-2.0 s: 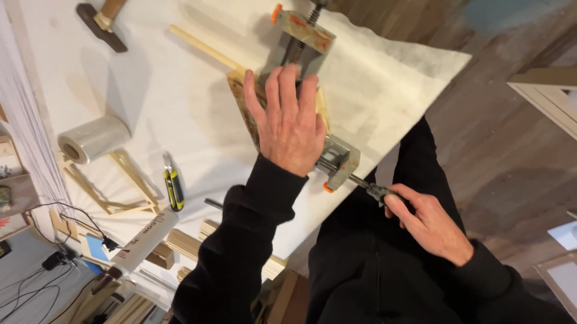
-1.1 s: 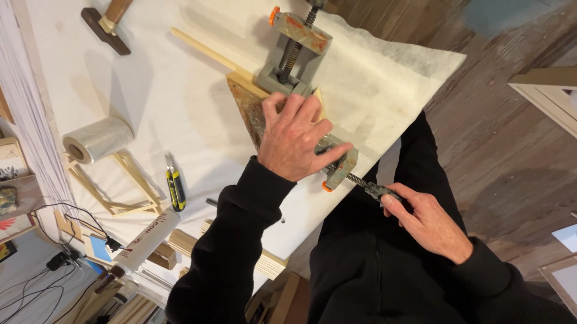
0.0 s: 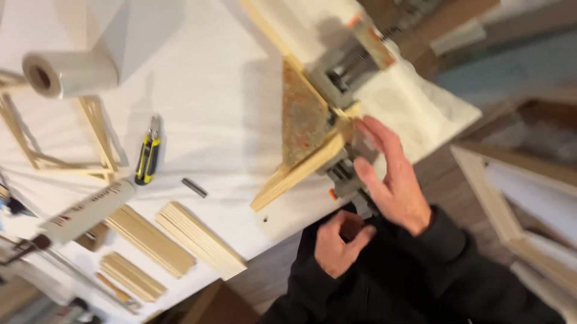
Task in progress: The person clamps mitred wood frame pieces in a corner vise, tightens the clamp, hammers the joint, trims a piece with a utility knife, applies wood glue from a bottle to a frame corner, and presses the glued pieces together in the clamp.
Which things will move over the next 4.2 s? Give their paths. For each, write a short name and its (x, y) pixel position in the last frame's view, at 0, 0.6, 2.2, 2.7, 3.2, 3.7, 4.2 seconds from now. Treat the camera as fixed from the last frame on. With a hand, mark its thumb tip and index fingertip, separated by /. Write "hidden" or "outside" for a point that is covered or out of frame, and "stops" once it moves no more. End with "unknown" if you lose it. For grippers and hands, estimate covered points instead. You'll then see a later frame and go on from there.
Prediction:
black screw handle of the corner clamp: (362, 205) (373, 217) (352, 242) (352, 242) (352, 242) (352, 242) hidden
small metal V-nails: (265, 219) (265, 219) (263, 217) (277, 282) (272, 319) (286, 315) (303, 315)
left hand: (371, 228)/(360, 224) (398, 210)/(397, 224) (271, 217)/(259, 216) (274, 277)/(281, 268) outside/(273, 315) outside/(280, 318) outside
right hand: (356, 159)/(367, 115) (439, 107)/(433, 76) (441, 74)/(442, 68) (284, 296)/(265, 283) outside outside/(271, 323) outside/(291, 321)

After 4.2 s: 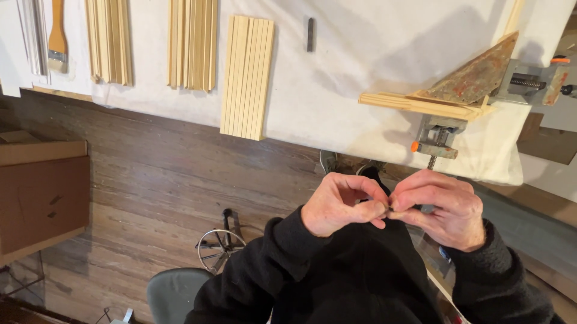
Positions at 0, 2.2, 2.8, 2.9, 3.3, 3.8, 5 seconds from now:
wooden-handled hammer: hidden hidden (536, 161) (531, 161) (533, 153) (528, 146) outside
small metal V-nails: (389, 208) (346, 119) stops
left hand: (380, 204)/(383, 204) (503, 116)/(508, 109) (496, 118)/(503, 109) (497, 118)/(502, 110) (493, 120)/(499, 112) (490, 119)/(494, 114) unknown
right hand: (392, 214)/(398, 200) outside (565, 220)/(560, 209) (560, 221)/(554, 210) (563, 213)/(557, 201) (557, 209)/(553, 196) (575, 259)/(575, 255)

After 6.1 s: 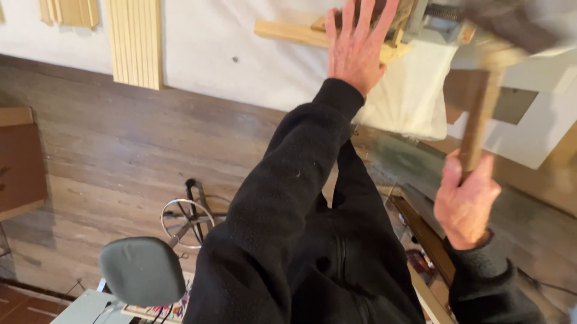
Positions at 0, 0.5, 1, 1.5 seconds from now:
wooden-handled hammer: (487, 86) (432, 76) (492, 81) outside
left hand: (383, 59)/outside (383, 60)/outside (385, 66)/outside (321, 147)/(318, 147)
right hand: (451, 155)/(456, 156) (442, 151)/(450, 158) (478, 156)/(479, 162) outside

